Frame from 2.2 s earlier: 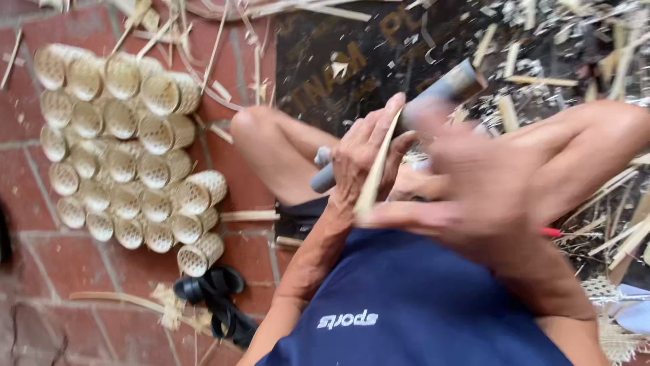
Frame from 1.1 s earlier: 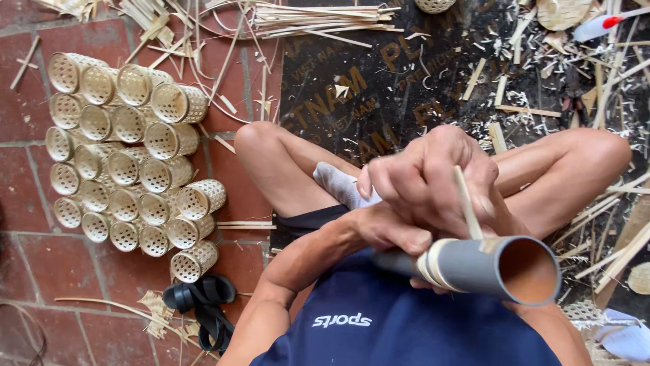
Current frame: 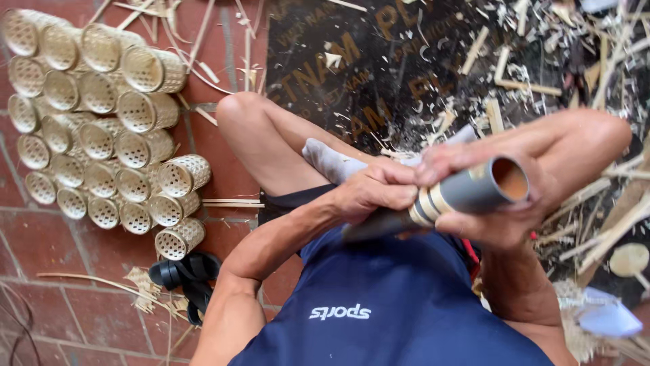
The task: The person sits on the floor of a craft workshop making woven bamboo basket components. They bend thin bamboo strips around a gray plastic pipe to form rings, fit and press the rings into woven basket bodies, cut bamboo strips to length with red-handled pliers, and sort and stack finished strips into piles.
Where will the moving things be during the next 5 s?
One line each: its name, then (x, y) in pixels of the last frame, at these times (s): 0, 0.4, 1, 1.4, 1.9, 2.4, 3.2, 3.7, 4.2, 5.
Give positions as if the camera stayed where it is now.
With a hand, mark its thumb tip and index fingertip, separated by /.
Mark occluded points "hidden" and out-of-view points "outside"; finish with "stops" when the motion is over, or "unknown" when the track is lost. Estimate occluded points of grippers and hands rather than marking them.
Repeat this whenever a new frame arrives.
gray plastic pipe: (432, 203) (403, 161) (310, 137) (221, 104) (225, 111) stops
curled bamboo strip: (429, 205) (411, 158) (356, 122) outside (494, 73) (434, 126) (375, 193) (385, 114) (391, 117) (387, 120)
woven bamboo basket body: outside outside outside outside (422, 56) (398, 112) (385, 109) (390, 114) (390, 119) (386, 122)
left hand: (411, 194)/(432, 207) (399, 143)/(415, 170) (312, 143)/(313, 140) (231, 79)/(220, 88) (284, 68)/(276, 51) (384, 137)/(387, 130) (373, 183)/(381, 176) (379, 147)/(387, 134) stops
right hand: (429, 218)/(445, 171) (420, 139)/(424, 110) (364, 103)/(355, 101) outside (482, 67)/(472, 62) (438, 113)/(420, 107) (396, 202)/(389, 191) (398, 144)/(397, 141) (397, 147)/(399, 144) (397, 151)/(395, 147)

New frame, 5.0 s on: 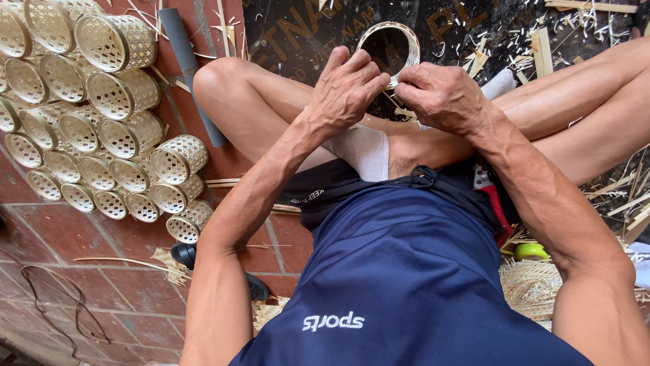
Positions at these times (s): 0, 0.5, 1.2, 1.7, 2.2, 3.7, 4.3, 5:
curled bamboo strip: (388, 55) (385, 58) (360, 92) (340, 106) (344, 115) (344, 115) (344, 120) (347, 168)
woven bamboo basket body: (388, 58) (385, 63) (357, 105) (342, 108) (343, 116) (343, 117) (343, 123) (334, 160)
left hand: (381, 91)/(385, 79) (371, 98)/(379, 88) (346, 130)/(355, 116) (336, 158)/(336, 146) (334, 164)/(334, 152) (328, 163)/(340, 148) (331, 172)/(338, 154) (335, 218)/(336, 194)
right hand: (404, 96)/(401, 90) (402, 95)/(398, 89) (392, 105)/(397, 98) (360, 135)/(347, 126) (369, 151)/(360, 145) (370, 157)/(356, 141) (371, 157)/(363, 151) (370, 213)/(359, 198)

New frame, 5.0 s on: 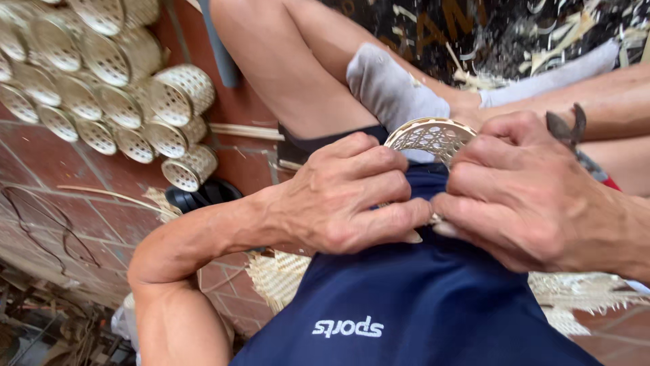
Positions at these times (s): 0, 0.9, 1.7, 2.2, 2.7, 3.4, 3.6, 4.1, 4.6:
curled bamboo strip: (432, 168) (449, 250) (439, 223) (436, 192) (423, 183) (445, 221) (453, 229) hidden hidden
woven bamboo basket body: (430, 161) (448, 243) (439, 221) (434, 213) (423, 207) (445, 217) (453, 225) (409, 148) (412, 127)
left hand: (408, 230)/(420, 205) (428, 285)/(428, 270) (415, 271)/(427, 245) (393, 243)/(420, 196) (394, 213)/(389, 195) (402, 263)/(401, 237) (417, 279)/(418, 241) (432, 197)/(429, 192) (402, 119)/(401, 96)
right hand: (445, 225)/(438, 208) (475, 286)/(484, 277) (474, 269)/(458, 240) (492, 235)/(491, 216) (476, 202)/(483, 194) (455, 278)/(461, 261) (461, 294)/(469, 281) (459, 147)/(461, 110) (449, 114)/(459, 120)

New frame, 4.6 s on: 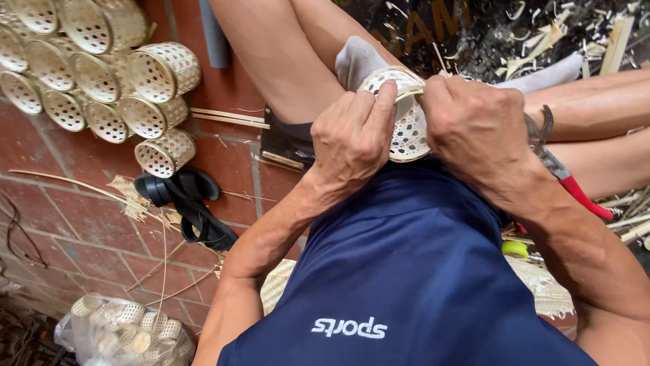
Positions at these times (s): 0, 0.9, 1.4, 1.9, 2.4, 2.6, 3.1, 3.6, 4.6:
woven bamboo basket body: (398, 114) (387, 151) (389, 141) (387, 142) (390, 122) (391, 124) (445, 82) (449, 71) (448, 39)
left hand: (390, 105)/(391, 80) (398, 200)/(388, 183) (374, 158)/(364, 146) (356, 150)/(355, 122) (360, 146)/(353, 109) (362, 146)/(355, 109) (424, 122)/(436, 14) (458, 119)/(420, 9) (420, 29)/(420, 7)
right hand: (432, 104)/(441, 109) (421, 193)/(416, 174) (414, 173)/(418, 133) (415, 147)/(426, 130) (410, 128)/(426, 112) (410, 128)/(427, 114) (507, 40)/(482, 50) (495, 65)/(495, 20) (510, 3)/(492, 7)

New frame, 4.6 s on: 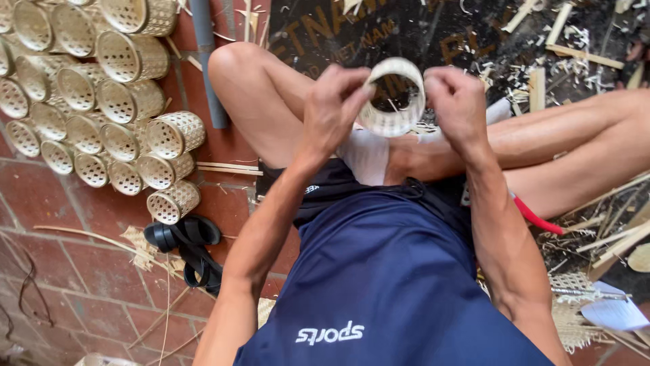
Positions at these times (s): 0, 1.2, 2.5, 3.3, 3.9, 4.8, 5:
woven bamboo basket body: (392, 98) (406, 74) (429, 54) outside stops
red-handled pliers: (513, 203) (513, 203) (513, 203) (513, 203) (562, 241) (566, 255) (566, 255)
left hand: (369, 92)/(367, 77) (387, 52)/(390, 44) (400, 60)/(397, 48) (388, 77)/(387, 65) (384, 81)/(384, 73) (389, 81)/(388, 80) (391, 80)/(389, 81)
right hand: (435, 70)/(425, 73) (422, 51)/(429, 39) (436, 59)/(446, 42) (568, 27)/(607, 9) (598, 210)/(624, 207) outside outside

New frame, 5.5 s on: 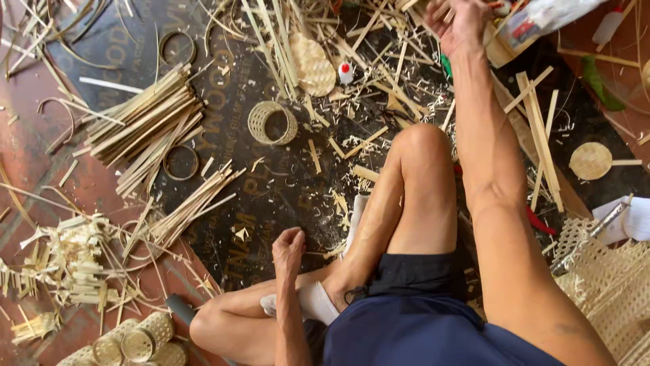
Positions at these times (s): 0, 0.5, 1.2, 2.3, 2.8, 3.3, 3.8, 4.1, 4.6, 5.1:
bunch of long bamboo strips: (439, 8) (461, 18) (362, 128) (306, 169) (249, 189) (214, 178) (165, 209) (183, 195) (227, 206) (245, 210)
thin bamboo strip: hidden hidden hidden hidden hidden hidden (521, 1) (479, 10) (252, 184) (258, 202)
left hand: (302, 228)/(303, 227) (304, 228)/(303, 226) (359, 147)/(369, 131) (305, 196)/(297, 168) (247, 194)/(230, 178) (249, 198)/(252, 191) (231, 217)/(230, 208) (231, 202)/(231, 198) (222, 200)/(222, 187) (243, 206)/(245, 196)
right hand: outside (466, 10)/(456, 10) (376, 224)/(363, 219) (352, 248)/(343, 249) (273, 219)/(264, 214) (264, 212)/(255, 212) (488, 6)/outside (461, 20)/(459, 21) (295, 214)/(297, 214) (318, 234)/(322, 229)

